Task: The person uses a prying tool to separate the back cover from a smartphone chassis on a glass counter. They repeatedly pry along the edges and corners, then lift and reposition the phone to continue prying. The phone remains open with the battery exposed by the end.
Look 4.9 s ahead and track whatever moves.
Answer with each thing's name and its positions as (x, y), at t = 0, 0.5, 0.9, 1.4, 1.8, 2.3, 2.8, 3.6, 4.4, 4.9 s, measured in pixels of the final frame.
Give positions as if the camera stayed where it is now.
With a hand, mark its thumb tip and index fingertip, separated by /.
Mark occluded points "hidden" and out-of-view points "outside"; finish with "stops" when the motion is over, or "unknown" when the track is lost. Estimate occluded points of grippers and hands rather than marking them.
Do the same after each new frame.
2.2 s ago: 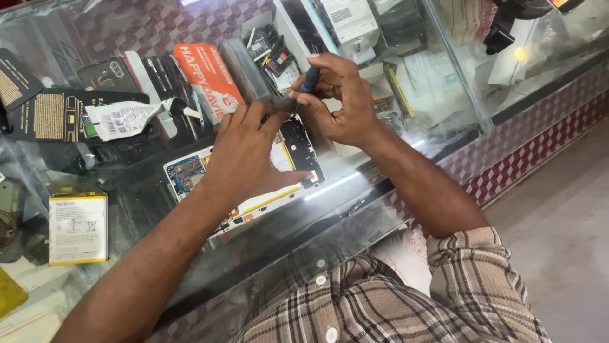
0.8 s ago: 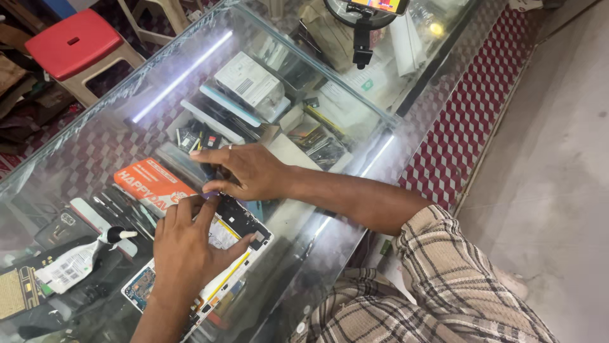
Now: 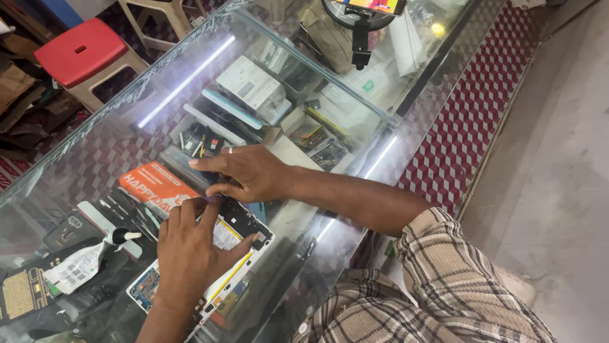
blue-handled screwdriver-like prying tool: (211, 180) (212, 180) (211, 179) (208, 184) (209, 181) (209, 179) (205, 188) (219, 176) (236, 141) (218, 163)
right hand: (211, 196)/(195, 163) (215, 199)/(200, 164) (213, 197)/(194, 166) (210, 201)/(189, 171) (212, 199)/(194, 164) (210, 194)/(191, 159) (211, 201)/(187, 176) (216, 189)/(203, 150) (233, 151)/(237, 107) (222, 178)/(205, 134)

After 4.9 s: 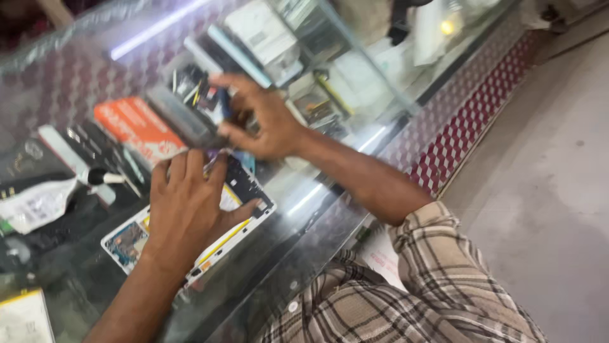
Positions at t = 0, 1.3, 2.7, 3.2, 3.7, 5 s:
opened white phone chassis with exposed battery: (188, 225) (190, 227) (222, 197) (219, 198) (218, 200) (237, 194)
blue-handled screwdriver-like prying tool: (225, 112) (220, 124) (235, 86) (247, 95) (237, 101) (259, 88)
left hand: (256, 207)/(222, 156) (263, 221)/(220, 153) (216, 165)/(207, 125) (221, 160)/(215, 134) (221, 161)/(214, 136) (260, 191)/(227, 135)
right hand: (224, 131)/(218, 76) (215, 138)/(193, 92) (233, 113)/(221, 39) (239, 108)/(234, 56) (221, 109)/(213, 52) (248, 103)/(255, 41)

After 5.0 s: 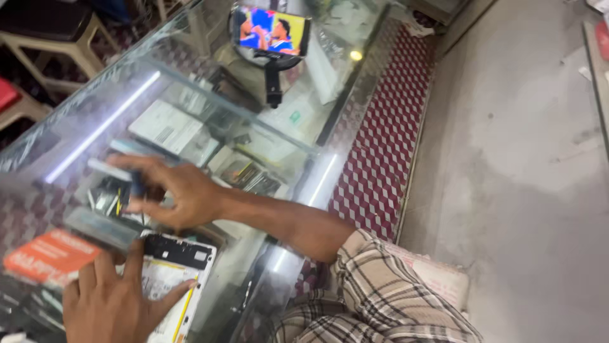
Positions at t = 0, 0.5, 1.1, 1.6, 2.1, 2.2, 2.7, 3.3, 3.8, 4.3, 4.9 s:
opened white phone chassis with exposed battery: (164, 295) (170, 277) (181, 267) (177, 275) (166, 296) (166, 299) (150, 314) (147, 316) (156, 308) stops
blue-handled screwdriver-like prying tool: (138, 191) (135, 206) (129, 208) (130, 209) (130, 209) (138, 209) (141, 211) (135, 221) stops
left hand: (189, 282)/(135, 240) (197, 270)/(140, 224) (159, 222)/(160, 205) (159, 232)/(159, 212) (205, 296)/(147, 236) stops
right hand: (132, 209)/(116, 154) (137, 218)/(98, 189) (130, 229)/(81, 191) (135, 226)/(84, 192) (144, 225)/(96, 190) (144, 226)/(98, 190) (143, 226)/(111, 188) (141, 235)/(107, 205) (143, 233)/(106, 202) (143, 237)/(107, 207) (143, 239)/(111, 209)

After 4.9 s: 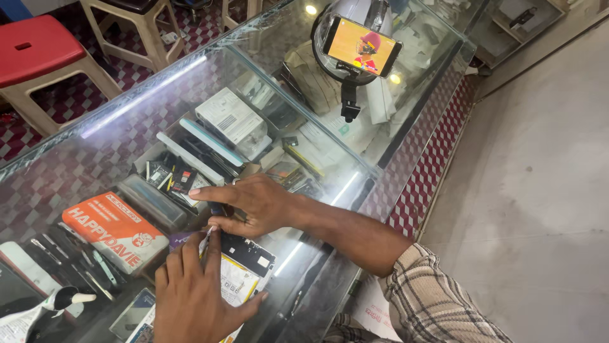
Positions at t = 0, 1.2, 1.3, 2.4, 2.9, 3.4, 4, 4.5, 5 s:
opened white phone chassis with exposed battery: (208, 298) (212, 297) (212, 298) (211, 299) (205, 301) (200, 307) stops
blue-handled screwdriver-like prying tool: (215, 210) (216, 220) (217, 220) (211, 216) (209, 216) (204, 225) (213, 228) (209, 228) (207, 230)
left hand: (260, 295)/(211, 225) (259, 297)/(210, 233) (259, 298)/(211, 233) (262, 295)/(202, 231) (260, 296)/(204, 226) (245, 282)/(197, 232) (237, 278)/(199, 236) (235, 275)/(199, 240) (232, 275)/(198, 243)
right hand: (212, 227)/(198, 192) (213, 237)/(194, 204) (214, 238)/(195, 204) (209, 231)/(196, 201) (209, 233)/(193, 202) (209, 249)/(183, 206) (211, 249)/(197, 216) (206, 248)/(195, 215) (204, 250)/(193, 218)

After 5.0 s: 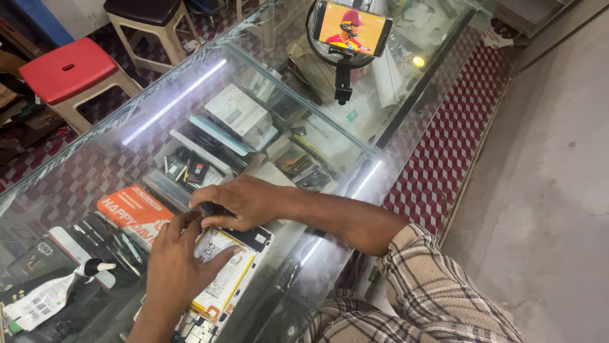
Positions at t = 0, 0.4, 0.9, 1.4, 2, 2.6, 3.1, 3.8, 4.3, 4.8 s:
blue-handled screwdriver-like prying tool: (207, 210) (210, 212) (209, 207) (212, 184) (218, 186) (215, 183) (211, 183) (210, 185) (198, 192) (216, 169)
left hand: (235, 251)/(204, 223) (235, 251)/(202, 222) (234, 250)/(203, 219) (233, 251)/(207, 215) (236, 247)/(213, 210) (235, 246)/(213, 208) (227, 248)/(211, 213) (225, 246)/(208, 213) (260, 267)/(204, 212) (260, 263)/(209, 208)
right hand: (207, 228)/(193, 198) (205, 231)/(192, 201) (206, 223)/(190, 196) (197, 196)/(173, 163) (212, 196)/(201, 162) (203, 194)/(193, 156) (192, 199)/(190, 148) (202, 205)/(181, 166) (194, 212)/(173, 177) (209, 184)/(207, 142)

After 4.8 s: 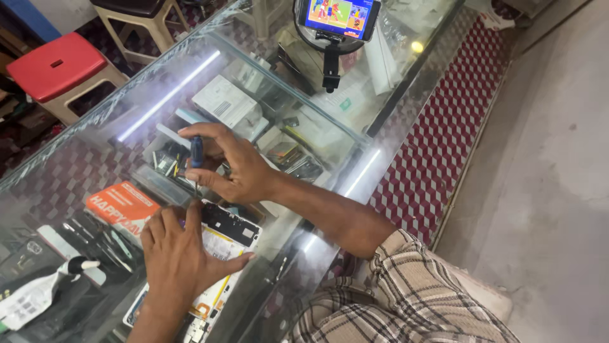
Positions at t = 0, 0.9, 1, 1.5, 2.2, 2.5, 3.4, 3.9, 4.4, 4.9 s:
blue-handled screwdriver-like prying tool: (197, 162) (192, 179) (191, 182) (195, 175) (188, 178) (189, 176) (194, 182) (185, 193) stops
left hand: (250, 257)/(194, 203) (257, 265)/(198, 205) (253, 264)/(197, 205) (252, 261)/(201, 204) (245, 243)/(190, 198) (246, 241)/(191, 197) (239, 244)/(199, 208) (243, 250)/(191, 211) (255, 263)/(192, 215) (253, 262)/(190, 215)
right hand: (191, 177)/(186, 134) (183, 195)/(159, 162) (185, 198)/(159, 165) (186, 188)/(163, 156) (176, 190)/(162, 150) (176, 187)/(162, 148) (190, 209)/(170, 158) (187, 214)/(155, 172) stops

